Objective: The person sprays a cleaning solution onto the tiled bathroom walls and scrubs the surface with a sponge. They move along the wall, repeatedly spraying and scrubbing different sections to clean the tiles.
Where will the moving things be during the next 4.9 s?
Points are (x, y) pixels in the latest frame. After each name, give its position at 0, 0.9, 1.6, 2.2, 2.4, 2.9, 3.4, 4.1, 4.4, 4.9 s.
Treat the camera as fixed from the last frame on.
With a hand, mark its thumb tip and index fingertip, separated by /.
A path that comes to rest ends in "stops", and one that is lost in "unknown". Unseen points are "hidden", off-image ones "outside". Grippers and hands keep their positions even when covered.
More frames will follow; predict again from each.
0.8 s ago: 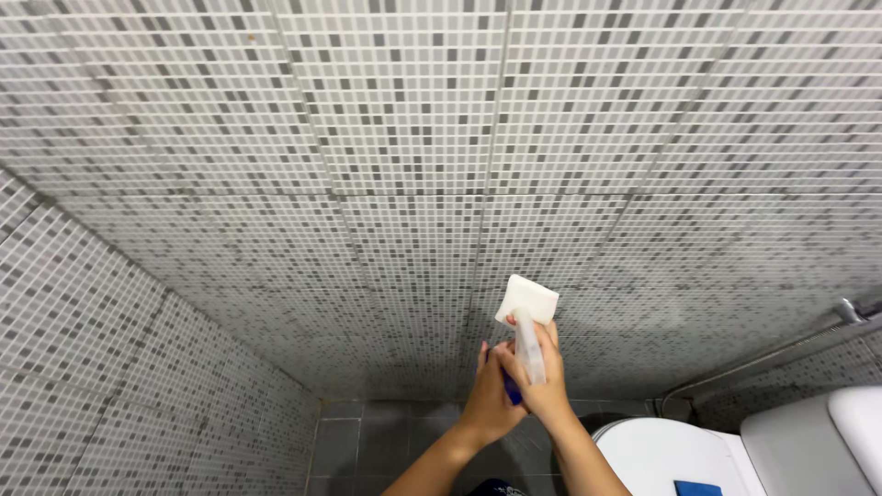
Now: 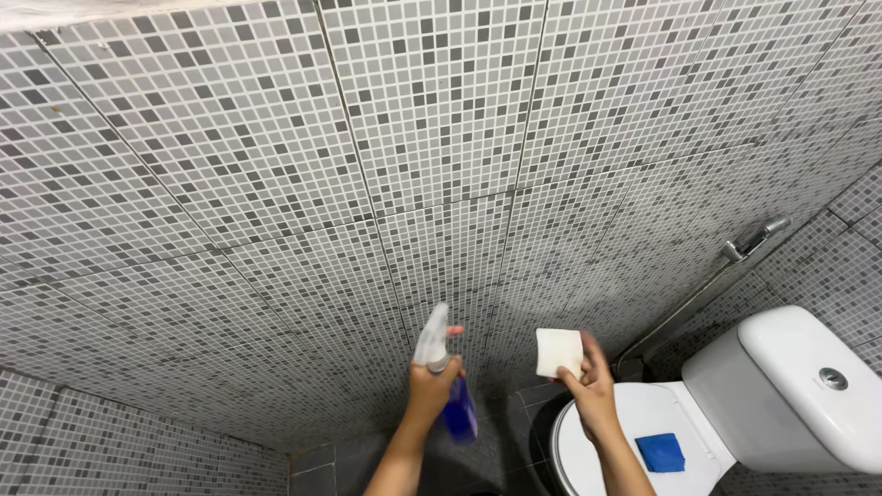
spray bottle with blue liquid: (448, 383) (452, 360) (412, 381) (413, 384) (417, 386) (413, 378) (388, 370) (386, 372) (378, 376) (341, 388)
white sponge: (560, 353) (582, 317) (597, 226) (548, 242) (527, 287) (541, 263) (583, 235) (484, 201) (537, 217) (512, 209)
left hand: (458, 361)/(446, 321) (463, 334)/(454, 320) (421, 353)/(410, 335) (420, 356)/(407, 337) (421, 359)/(407, 338) (417, 353)/(403, 332) (390, 344)/(361, 321) (385, 345)/(361, 328) (379, 348)/(361, 333) (344, 360)/(329, 345)
right hand: (561, 369)/(581, 337) (591, 319)/(598, 302) (559, 232)/(595, 217) (510, 258)/(555, 248) (505, 279)/(545, 274) (502, 276)/(540, 255) (545, 239)/(589, 224) (463, 242)/(489, 206) (483, 240)/(523, 214) (455, 242)/(485, 212)

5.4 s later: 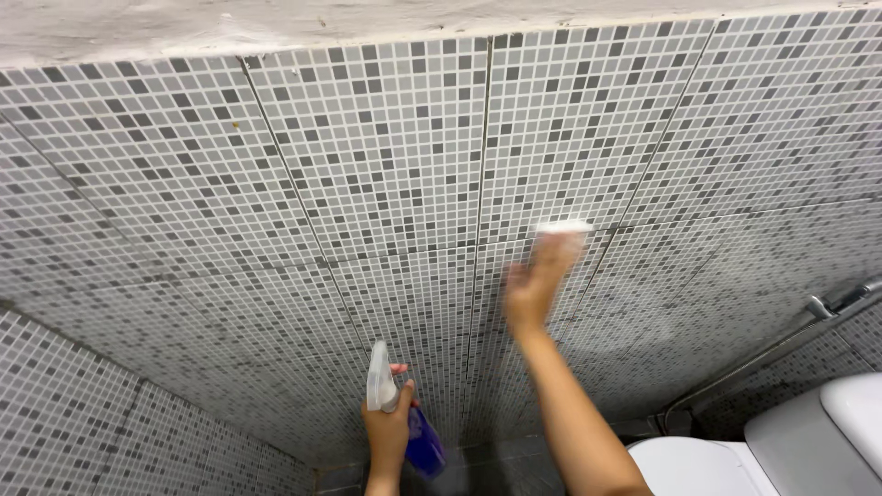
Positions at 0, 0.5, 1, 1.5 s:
spray bottle with blue liquid: (404, 412) (389, 415) (382, 431) (386, 434)
white sponge: (562, 234) (507, 243) (568, 322) (531, 333)
left hand: (411, 381)/(402, 364) (398, 385)/(387, 365) (392, 399)/(376, 377) (395, 404)/(374, 380)
right hand: (504, 268)/(538, 239) (474, 284)/(511, 252) (572, 327)/(587, 324) (531, 337)/(543, 330)

